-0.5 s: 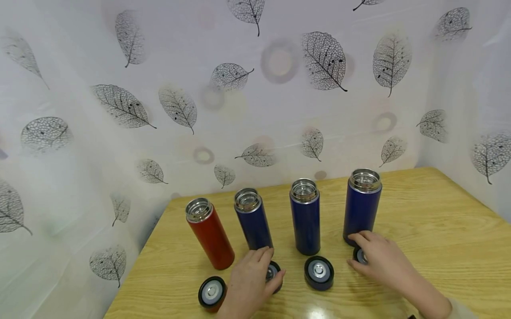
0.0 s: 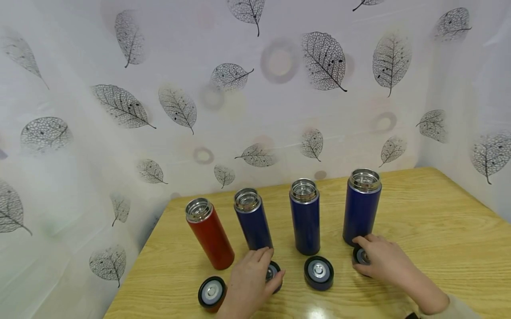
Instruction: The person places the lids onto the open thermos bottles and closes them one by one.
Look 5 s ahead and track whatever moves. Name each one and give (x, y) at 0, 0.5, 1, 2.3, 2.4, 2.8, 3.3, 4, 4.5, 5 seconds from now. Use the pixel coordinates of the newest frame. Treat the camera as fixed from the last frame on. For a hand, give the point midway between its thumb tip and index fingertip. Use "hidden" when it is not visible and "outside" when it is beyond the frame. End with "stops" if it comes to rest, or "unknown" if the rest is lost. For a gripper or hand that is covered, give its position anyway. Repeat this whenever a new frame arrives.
blue thermos lid: (362, 257) (362, 258) (362, 259) (369, 253) (370, 252) (376, 249) (383, 245) (390, 243) (392, 242) (394, 238)
left hand: (279, 262) (279, 262) (279, 262) (295, 252) (300, 247) (320, 235) (342, 223) (358, 207) (359, 199) (357, 202)
right hand: (353, 256) (356, 260) (358, 262) (363, 254) (364, 253) (370, 249) (376, 247) (382, 244) (384, 243) (386, 237)

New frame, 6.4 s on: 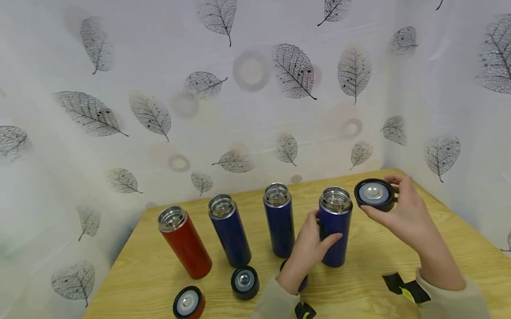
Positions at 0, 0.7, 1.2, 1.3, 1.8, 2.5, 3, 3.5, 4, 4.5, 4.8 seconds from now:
blue thermos lid: (374, 195) (369, 193) (374, 196) (374, 197) (375, 199) (359, 202) (351, 205) (347, 209) (345, 214) stops
blue thermos bottle: (335, 228) (336, 237) (337, 242) (338, 243) (339, 246) (341, 249) stops
left hand: (331, 222) (333, 230) (335, 235) (335, 236) (337, 240) (339, 241) (339, 241) (339, 240) (340, 239) (341, 226) (344, 223)
right hand: (376, 193) (369, 191) (373, 195) (372, 197) (369, 200) (357, 202) (349, 205) (342, 209) (340, 213) (341, 214) (347, 211)

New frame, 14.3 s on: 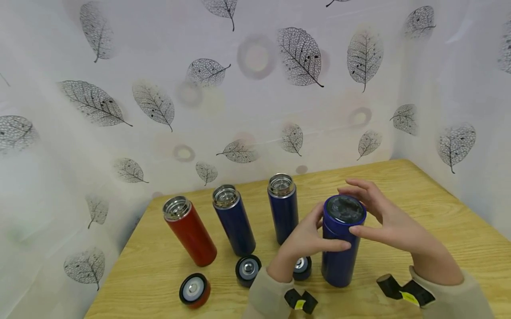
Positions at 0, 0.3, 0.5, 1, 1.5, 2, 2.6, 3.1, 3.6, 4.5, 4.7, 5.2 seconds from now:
right hand: (348, 204) (350, 205) (351, 204) (348, 204) (345, 207) (348, 206) (344, 203) (344, 203) (344, 202) (341, 202) (339, 204) (337, 206)

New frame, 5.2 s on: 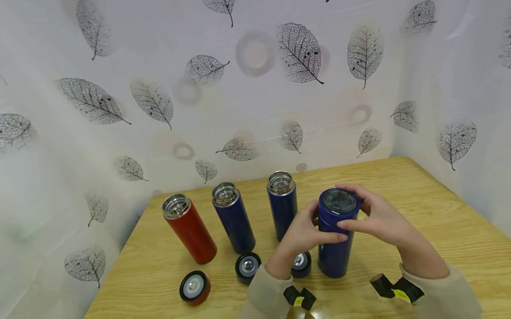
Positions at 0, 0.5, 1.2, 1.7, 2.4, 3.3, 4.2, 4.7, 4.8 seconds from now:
blue thermos lid: (339, 205) (338, 204) (336, 203) (335, 201) (352, 182) (360, 170) stops
blue thermos bottle: (335, 240) (335, 239) (334, 237) (333, 236) (348, 217) (354, 205) stops
right hand: (337, 204) (335, 203) (335, 201) (335, 206) (357, 187) (366, 174) (367, 173) (370, 171) (373, 170)

